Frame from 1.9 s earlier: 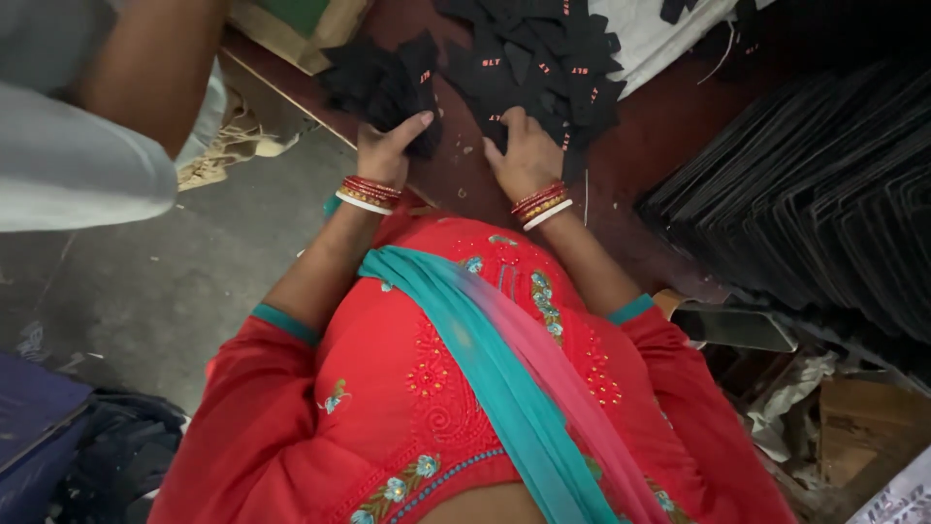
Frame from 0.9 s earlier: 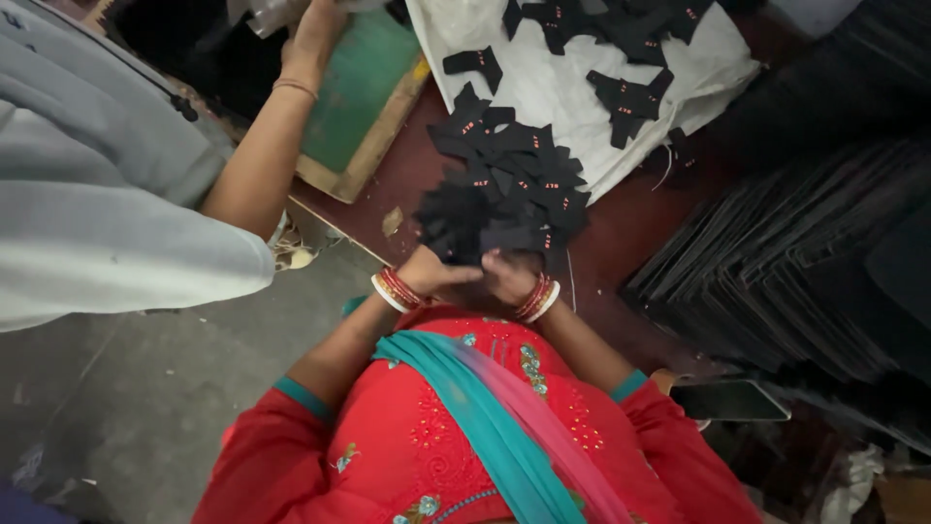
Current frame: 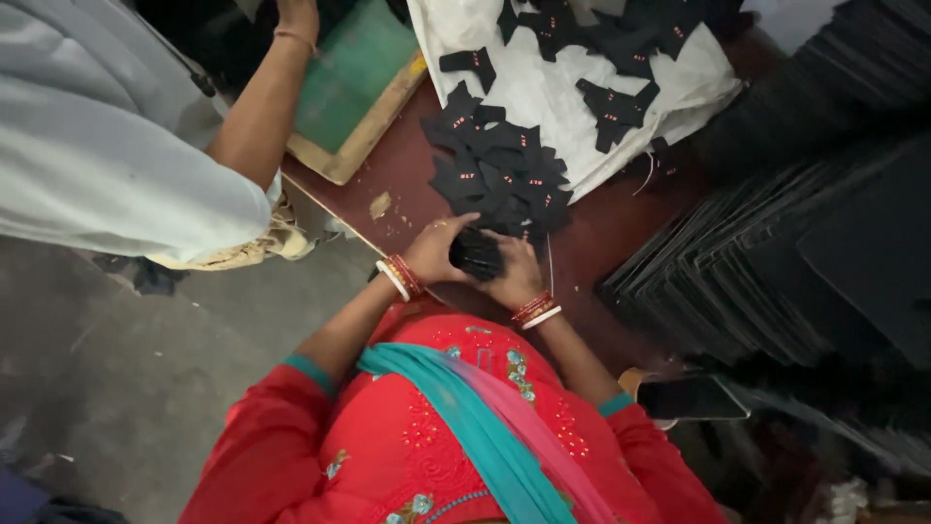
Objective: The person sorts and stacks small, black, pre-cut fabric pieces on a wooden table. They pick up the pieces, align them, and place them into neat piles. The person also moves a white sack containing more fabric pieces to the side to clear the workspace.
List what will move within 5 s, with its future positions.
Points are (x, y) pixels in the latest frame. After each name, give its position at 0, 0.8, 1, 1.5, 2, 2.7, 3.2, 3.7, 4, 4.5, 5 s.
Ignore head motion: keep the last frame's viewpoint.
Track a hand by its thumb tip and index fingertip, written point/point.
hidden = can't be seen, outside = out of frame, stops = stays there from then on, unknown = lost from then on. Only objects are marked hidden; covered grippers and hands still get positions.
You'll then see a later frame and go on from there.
stack of black fabric pieces: (476, 253) (465, 236) (462, 231) (471, 230) (466, 233) (468, 248) (473, 243) (470, 258) stops
left hand: (473, 280)/(478, 212) (478, 274)/(454, 193) (473, 279)/(445, 189) (477, 269)/(450, 204) (481, 273)/(446, 197) (470, 281)/(458, 215) (477, 281)/(463, 216) (475, 295)/(460, 221) (474, 289)/(461, 223) stops
right hand: (471, 281)/(481, 240) (452, 267)/(482, 226) (454, 265)/(477, 212) (449, 262)/(474, 217) (455, 268)/(485, 208) (461, 278)/(485, 222) (458, 270)/(488, 229) (460, 293)/(492, 230) (458, 286)/(492, 230) (481, 288)/(494, 237) (484, 283)/(494, 238)

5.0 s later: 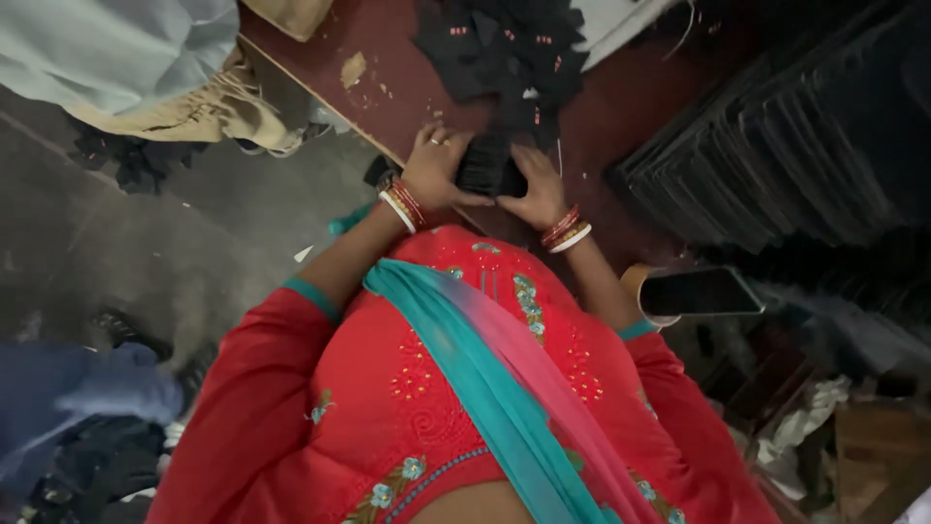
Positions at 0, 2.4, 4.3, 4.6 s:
stack of black fabric pieces: (489, 167) (522, 132) (522, 131) (519, 109)
white woven sack: (618, 20) outside outside outside
left hand: (487, 210)/(474, 137) outside outside (496, 128)/(534, 30)
right hand: (500, 201)/(512, 150) (521, 165)/(555, 116) (516, 166)/(555, 124) (511, 153)/(548, 111)

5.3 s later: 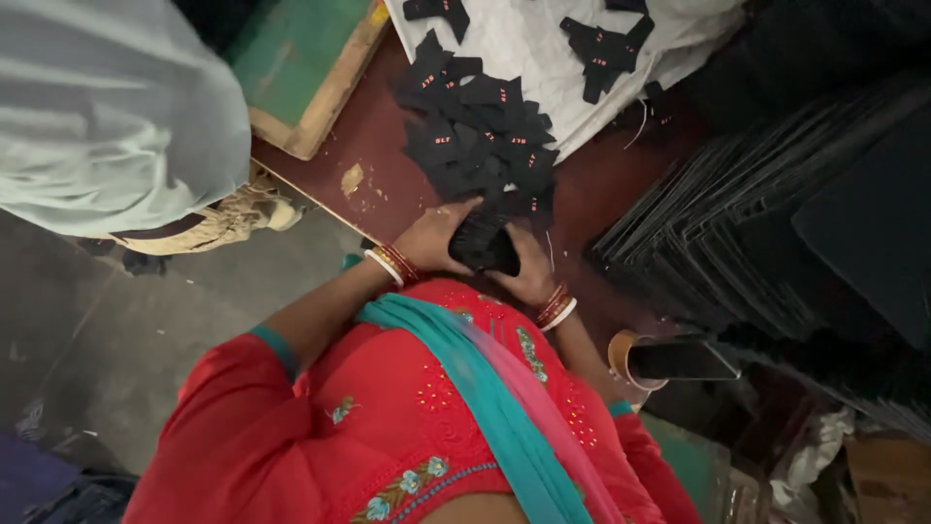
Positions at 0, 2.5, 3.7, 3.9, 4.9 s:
stack of black fabric pieces: (483, 243) outside outside outside outside
left hand: (471, 272)/(478, 198) outside unknown
right hand: (490, 272)/(509, 225) outside outside outside outside

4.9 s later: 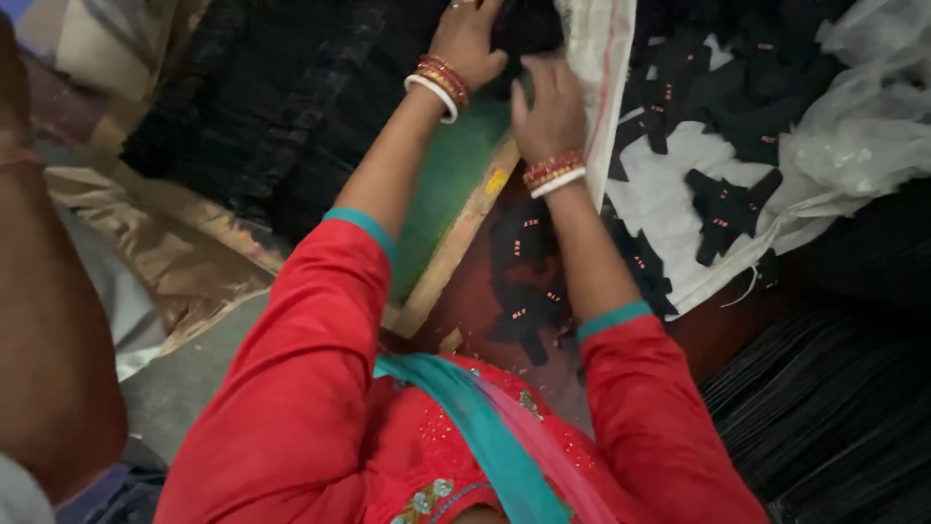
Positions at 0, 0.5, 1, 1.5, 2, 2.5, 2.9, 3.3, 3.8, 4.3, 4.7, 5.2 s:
stack of black fabric pieces: hidden hidden hidden hidden hidden (546, 390) (521, 345) (551, 395) (506, 343) (509, 349) (522, 358) (526, 352)
loose heap of black fabric pieces: (560, 277) (560, 277) (560, 277) (626, 370) (670, 478) outside stops
left hand: (500, 50)/outside (505, 56)/(492, 9) (487, 162)/(473, 135) (525, 384)/(537, 375) (523, 385)/(531, 373) (549, 409)/(529, 380) (518, 361)/(526, 359) (550, 425)/(541, 405) (521, 357)/(521, 368) (527, 367)/(526, 370) (537, 374)/(538, 379) (539, 368)/(537, 376)
right hand: (517, 85)/(527, 60) (503, 250)/(502, 234) (682, 341)/(687, 331) (600, 297)/(634, 279) (575, 390)/(591, 368) (552, 394)/(568, 387) (595, 409)/(616, 393) (592, 417)/(597, 410) (596, 418)/(614, 407) (570, 408)/(587, 398) (633, 384)/(657, 392) (595, 416)/(618, 409)

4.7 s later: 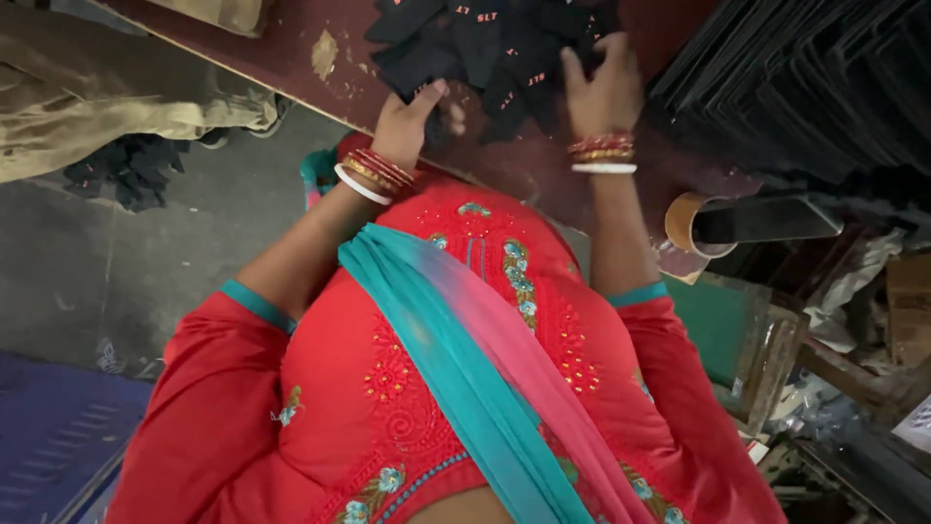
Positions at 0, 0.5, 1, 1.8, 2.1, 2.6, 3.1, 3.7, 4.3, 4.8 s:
stack of black fabric pieces: (415, 70) (421, 63) (432, 61) (438, 67) (439, 77) (394, 68) (398, 58) (385, 73) (378, 68) (325, 26)
left hand: (439, 82)/(447, 92) (444, 78)/(449, 93) (450, 79)/(463, 87) (448, 95)/(434, 80) (461, 153)/(460, 81) (423, 95)/(424, 87) (434, 88)/(420, 97) (419, 89)/(421, 82) (411, 83)/(412, 78) (376, 43)/(369, 45)
right hand: (567, 51)/(600, 47) (528, 108)/(546, 82) (529, 75)/(527, 45) (499, 95)/(513, 39) (508, 136)/(511, 119) (546, 85)/(545, 62) (567, 54)/(565, 34) (504, 73)/(496, 40) (463, 84)/(487, 54) (491, 64)/(521, 24)

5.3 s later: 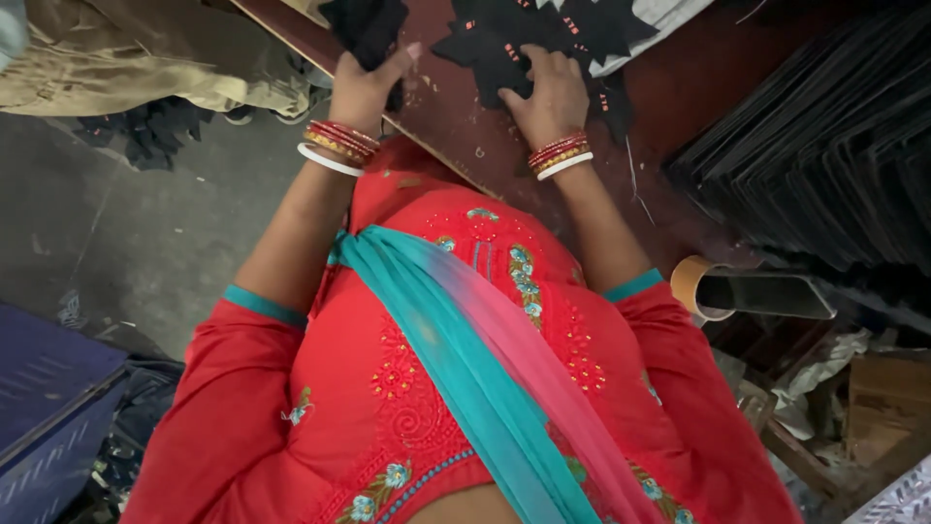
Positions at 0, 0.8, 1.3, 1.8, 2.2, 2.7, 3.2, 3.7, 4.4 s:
stack of black fabric pieces: (368, 29) (423, 66) (378, 33) (449, 94) (422, 66) (405, 41) (457, 78) stops
left hand: (414, 51)/(404, 58) (452, 83)/(444, 86) (426, 65)/(414, 66) (461, 145)/(459, 136) (450, 120)/(442, 79) (440, 84)/(427, 67) (468, 111)/(500, 110) (482, 128)/(495, 111) (483, 141)/(495, 113)
right hand: (504, 94)/(523, 51) (480, 86)/(481, 70) (500, 77)/(521, 35) (475, 127)/(483, 97) (516, 126)/(529, 107) (552, 47)/(578, 25) (522, 72)/(534, 43) (510, 93)/(516, 68) (514, 103)/(511, 88)

